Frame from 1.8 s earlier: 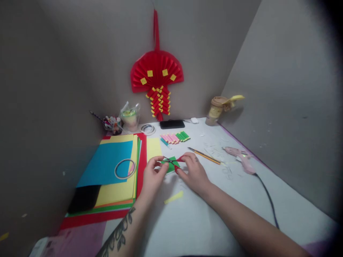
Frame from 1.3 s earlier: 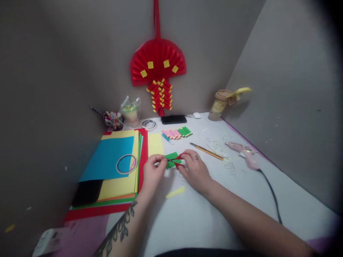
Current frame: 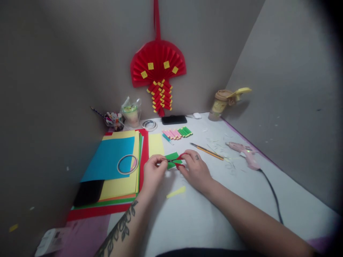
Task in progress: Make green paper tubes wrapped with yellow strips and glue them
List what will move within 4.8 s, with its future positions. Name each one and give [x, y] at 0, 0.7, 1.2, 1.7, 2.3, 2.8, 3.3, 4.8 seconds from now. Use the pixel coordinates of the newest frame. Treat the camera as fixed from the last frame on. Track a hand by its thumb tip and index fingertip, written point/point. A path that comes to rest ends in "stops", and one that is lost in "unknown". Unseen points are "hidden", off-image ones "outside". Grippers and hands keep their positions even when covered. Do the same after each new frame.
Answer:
red-handled scissors: [176, 161] [176, 161] [176, 158] [190, 185] [189, 176] [155, 167] [122, 164] [122, 164]
yellow paper strip: [176, 192] [176, 192] [176, 192] [176, 192] [176, 192] [176, 192] [176, 192] [179, 177]
yellow paper strip: [177, 191] [177, 191] [177, 191] [177, 191] [177, 191] [177, 191] [177, 191] [179, 176]
left hand: [165, 161]/[167, 161] [166, 161]/[166, 160] [160, 156]/[161, 155] [162, 156]/[162, 156] [166, 157]/[166, 162] unknown
right hand: [181, 164]/[179, 159] [180, 164]/[180, 158] [182, 163]/[181, 156] [204, 185]/[190, 205] [200, 178]/[187, 193] [149, 176]/[153, 182] [159, 172]/[151, 171] [185, 174]/[184, 176]

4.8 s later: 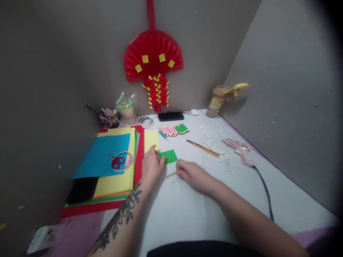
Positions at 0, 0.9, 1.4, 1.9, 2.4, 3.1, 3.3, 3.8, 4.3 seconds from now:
green paper square: [168, 158] [154, 150] [161, 153] [174, 154] [176, 154] [167, 152] [170, 151] [170, 153] [167, 152]
yellow paper strip: [173, 174] [181, 158] [182, 155] [183, 151] [184, 147] stops
yellow paper strip: [174, 173] [181, 157] hidden hidden hidden [186, 146] stops
left hand: [164, 157]/[157, 145] [147, 152]/[142, 148] [154, 153]/[148, 150] [172, 165]/[166, 157] [172, 168]/[171, 164] [170, 163]/[168, 169] [172, 164]/[170, 169] [175, 165]/[173, 170] [171, 165]/[171, 169]
right hand: [180, 171]/[178, 173] [191, 149]/[189, 145] [187, 155]/[180, 149] [180, 156]/[183, 151] [182, 156]/[184, 148] [178, 163]/[175, 164] [176, 160]/[179, 164] [175, 159]/[182, 165] [179, 164]/[175, 165]

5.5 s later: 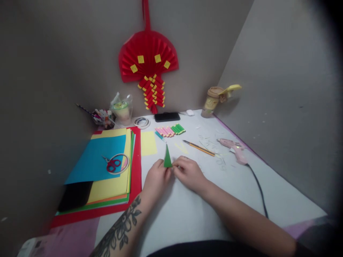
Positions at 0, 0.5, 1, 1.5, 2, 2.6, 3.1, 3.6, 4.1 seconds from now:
green paper square: [168, 157] [166, 152] [170, 153] [181, 164] [174, 168] [171, 170] [174, 164] [174, 164] [175, 169]
left hand: [168, 169]/[172, 168] [164, 165]/[165, 169] [167, 166]/[166, 169] [176, 176]/[176, 179] [163, 161]/[163, 165] [164, 164]/[166, 167] [170, 170]/[173, 168] stops
right hand: [176, 167]/[172, 170] [196, 150]/[193, 152] [184, 153]/[183, 155] [180, 157]/[179, 147] [175, 161]/[174, 157] [176, 164]/[172, 163] [176, 167]/[171, 166] [177, 166]/[172, 167] [177, 165]/[173, 163]

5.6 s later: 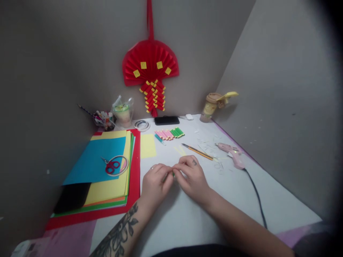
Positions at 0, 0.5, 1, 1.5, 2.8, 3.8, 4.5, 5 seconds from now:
green paper square: [174, 174] [175, 171] [169, 170] [165, 170] [167, 171] [169, 169] [167, 170] [166, 169]
yellow paper strip: [178, 151] [178, 151] [178, 151] [178, 152] [167, 164] [173, 164] [172, 169] [168, 178]
left hand: [171, 173]/[173, 172] [165, 167]/[166, 169] [160, 168]/[160, 167] [157, 169]/[152, 163] [159, 165]/[161, 170] [166, 169]/[166, 174] [164, 175]/[167, 175] [162, 177]/[168, 178]
right hand: [177, 170]/[172, 170] [188, 159]/[184, 160] [188, 151]/[185, 151] [185, 154]/[183, 156] [177, 162]/[174, 164] [172, 165]/[176, 166] [173, 170]/[174, 163] [173, 176]/[170, 177]

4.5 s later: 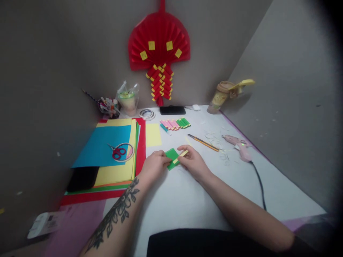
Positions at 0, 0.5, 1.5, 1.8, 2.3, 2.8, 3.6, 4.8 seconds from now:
yellow paper strip: [180, 156] [177, 165] stops
right hand: [178, 158]/[179, 152] [178, 164]/[175, 165] [176, 164]/[177, 160] [176, 164]/[177, 161] [177, 164]/[177, 162] [176, 164]/[177, 161] [176, 164]/[177, 161] [181, 159]/[180, 158]

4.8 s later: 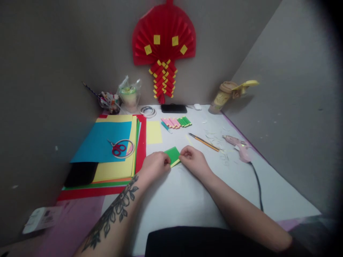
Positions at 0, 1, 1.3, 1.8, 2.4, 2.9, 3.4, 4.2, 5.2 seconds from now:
yellow paper strip: [175, 163] [176, 164] [177, 163] [181, 159] [177, 164] stops
left hand: [167, 165]/[170, 166] [166, 164]/[169, 165] [165, 165]/[169, 165] [172, 166]/[173, 167] [157, 153]/[161, 155] [159, 153]/[162, 155] [160, 154]/[163, 156] [159, 154]/[163, 155] [166, 154]/[168, 156]
right hand: [182, 157]/[181, 156] [184, 159]/[182, 157] [186, 158]/[184, 156] [179, 160]/[182, 156] [190, 144]/[192, 144] [189, 145]/[191, 143] [189, 145]/[191, 142] [192, 144]/[190, 146] [188, 147]/[189, 150]

